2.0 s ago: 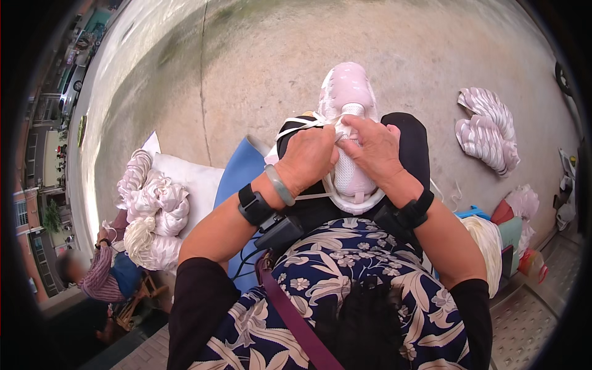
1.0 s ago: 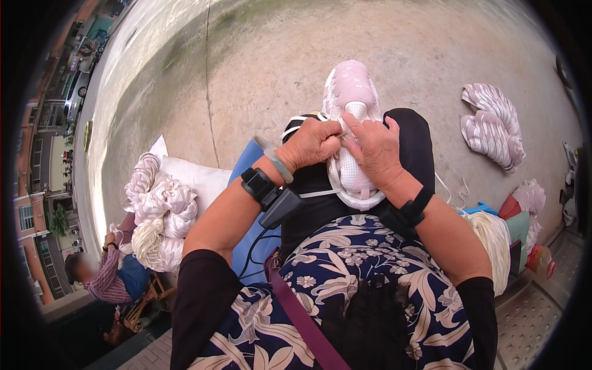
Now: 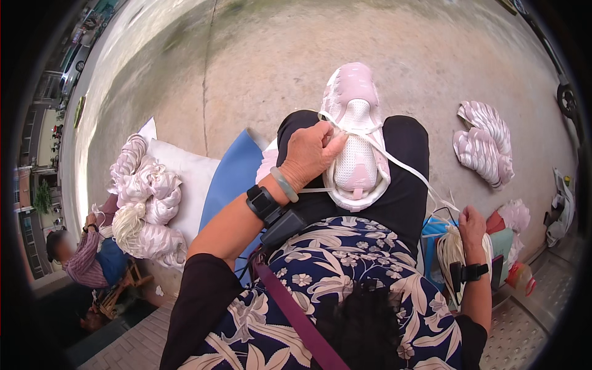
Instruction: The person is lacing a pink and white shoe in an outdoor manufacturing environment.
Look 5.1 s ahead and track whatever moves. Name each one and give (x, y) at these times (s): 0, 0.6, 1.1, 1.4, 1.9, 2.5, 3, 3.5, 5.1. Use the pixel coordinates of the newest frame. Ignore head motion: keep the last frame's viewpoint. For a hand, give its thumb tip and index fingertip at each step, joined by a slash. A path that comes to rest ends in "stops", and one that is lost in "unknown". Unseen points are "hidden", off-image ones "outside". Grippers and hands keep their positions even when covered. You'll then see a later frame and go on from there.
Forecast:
pink and white shoe: (355, 137) (354, 136) (356, 135) (358, 137) (356, 136) (356, 136) (361, 136) (382, 136) (357, 136)
white flat shoelace: (363, 136) (356, 132) (356, 132) (356, 135) (355, 136) (367, 135) (381, 129) (407, 128) (373, 125)
left hand: (339, 137)/(331, 135) (324, 123)/(327, 123) (326, 101)/(331, 96) (328, 109)/(331, 103) (329, 130)/(333, 121) (356, 135)/(361, 126) (369, 135)/(369, 125) (395, 56)/(400, 53) (422, 21)/(419, 6)
right hand: (463, 214)/(466, 215) (385, 156)/(386, 148) (384, 153)/(385, 152) (407, 177)/(405, 187) (431, 211)/(432, 207) (380, 131)/(373, 122) (411, 130)/(405, 115) (454, 164)/(461, 157) (374, 123)/(377, 126)

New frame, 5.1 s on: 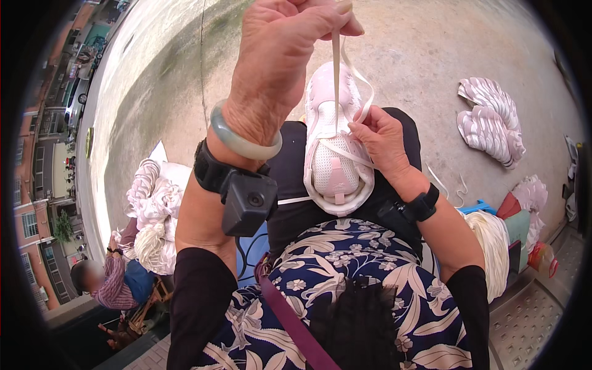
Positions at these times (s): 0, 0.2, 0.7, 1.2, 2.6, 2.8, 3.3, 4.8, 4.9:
white flat shoelace: (339, 129) (340, 130) (340, 129) (364, 111) (358, 141) (362, 140) (342, 140) stops
left hand: (345, 7)/outside (352, 7)/outside (368, 8)/outside (360, 104)/(363, 91) (352, 142)/(345, 139) (353, 141)/(348, 139) (190, 210)/(190, 215) (133, 263)/(140, 269) (136, 253)/(143, 260)
right hand: (352, 123)/(355, 125) (351, 125)/(357, 125) (350, 124)/(356, 125) (349, 129)/(351, 126) (366, 143)/(360, 138) (368, 145)/(364, 130) (369, 141)/(365, 123) (360, 141)/(361, 136) (367, 153)/(369, 146)

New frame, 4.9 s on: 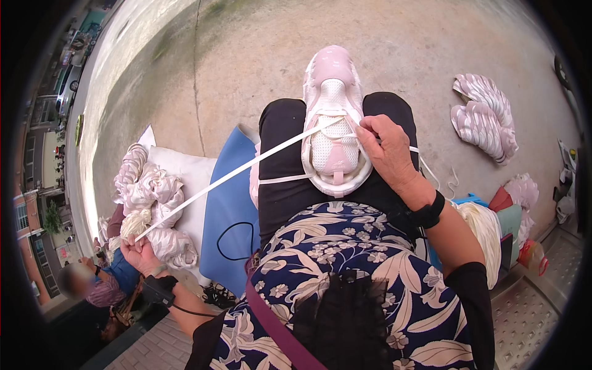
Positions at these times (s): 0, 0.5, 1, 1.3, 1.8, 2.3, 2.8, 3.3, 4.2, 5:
pink and white shoe: (335, 121) (313, 120) (318, 122) (317, 117) (326, 116) (326, 116) (326, 116) (326, 116) (324, 112) (322, 122)
white flat shoelace: (335, 122) (315, 118) (318, 124) (317, 118) (321, 107) (324, 107) (320, 117) (366, 164) (336, 175) (343, 158)
left hand: (120, 237)/(127, 244) (107, 145)/(106, 141) (162, 90)/(161, 83) (236, 78)/(236, 64) (312, 100)/(309, 80) (323, 108)/(317, 86) (319, 115)/(316, 86) (362, 178)/(361, 181) (316, 192)/(318, 203) (370, 247)/(349, 238)
right hand: (362, 131)/(365, 125) (560, 166)/(556, 142) (574, 141)/(572, 131) (470, 89)/(454, 59) (327, 104)/(324, 113) (330, 108)/(323, 113) (328, 112)/(327, 119) (501, 45)/(492, 45) (327, 85)/(354, 75) (365, 155)/(375, 126)

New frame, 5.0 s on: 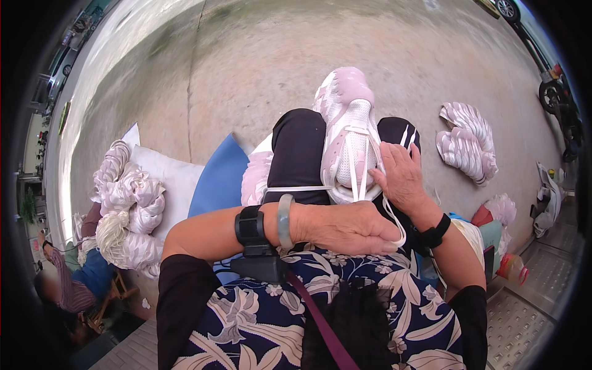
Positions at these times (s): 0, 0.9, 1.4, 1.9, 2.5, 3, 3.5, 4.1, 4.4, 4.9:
pink and white shoe: (351, 135) (353, 133) (377, 131) (367, 133) (360, 131) (363, 127) (342, 129) (337, 137) (346, 137) (351, 135)
white flat shoelace: (370, 169) (381, 161) (384, 167) (358, 138) (351, 137) (367, 134) (335, 143) (340, 143) (347, 135) (352, 135)
left hand: (395, 250)/(371, 244) (442, 247)/(429, 239) (371, 274)/(373, 267) (185, 132)/(198, 135) (324, 139)/(326, 120) (362, 210)/(357, 208) (364, 226)/(358, 222) (293, 185)/(288, 185) (244, 157)/(243, 154) (193, 166)/(186, 162)
right hand: (372, 171)/(384, 145) (380, 183)/(382, 163) (398, 209)/(401, 200) (451, 171)/(457, 179) (380, 158)/(379, 142) (375, 138)/(370, 125) (356, 135)/(357, 133) (506, 80)/(492, 65) (510, 164)/(509, 149) (512, 184)/(512, 176)

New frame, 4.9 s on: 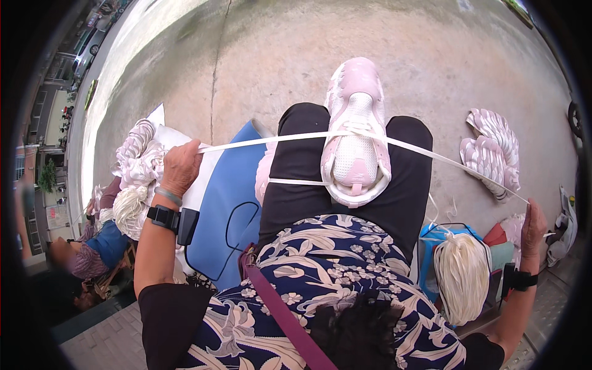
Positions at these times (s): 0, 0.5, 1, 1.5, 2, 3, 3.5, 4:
left hand: (203, 151)/(196, 147) (161, 162)/(161, 160) (260, 161)/(254, 178) (328, 117)/(329, 123) (322, 136)/(324, 137) (332, 124)/(331, 129) (332, 124)/(331, 128) (342, 124)/(333, 123)
right hand: (530, 207)/(530, 198) (538, 228)/(541, 219) (447, 192)/(442, 205) (383, 119)/(383, 119) (383, 131)/(384, 129) (373, 148)/(377, 144) (356, 151)/(354, 134) (355, 151)/(355, 132)

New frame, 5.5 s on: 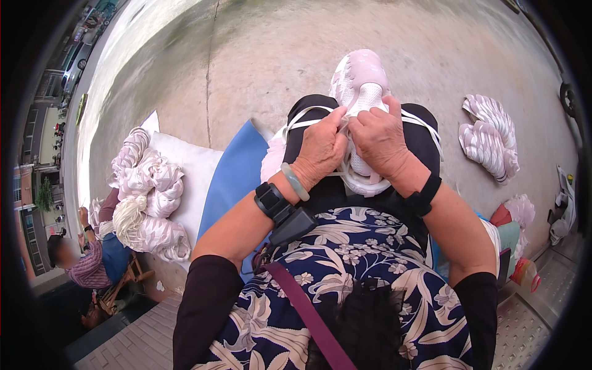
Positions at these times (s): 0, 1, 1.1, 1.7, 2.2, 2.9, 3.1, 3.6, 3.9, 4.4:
white flat shoelace: (348, 119) (380, 126) (379, 126) (371, 124) (371, 126) (383, 121) (385, 122) (376, 128) (361, 128) (360, 130)
left hand: (339, 130)/(344, 108) (351, 127)/(356, 119) (349, 128)/(353, 121) (334, 104)/(339, 100) (341, 131)/(344, 115) (373, 128)/(370, 126) (377, 131)/(372, 127) (329, 136)/(328, 137) (177, 192)/(175, 193) (319, 143)/(321, 125)
right hand: (357, 129)/(358, 130) (421, 149)/(423, 137) (414, 148)/(417, 136) (413, 153)/(412, 161) (447, 179)/(451, 186) (388, 140)/(388, 130) (391, 136)/(384, 127) (391, 143)/(393, 120) (389, 150)/(401, 121) (380, 129)/(387, 124)

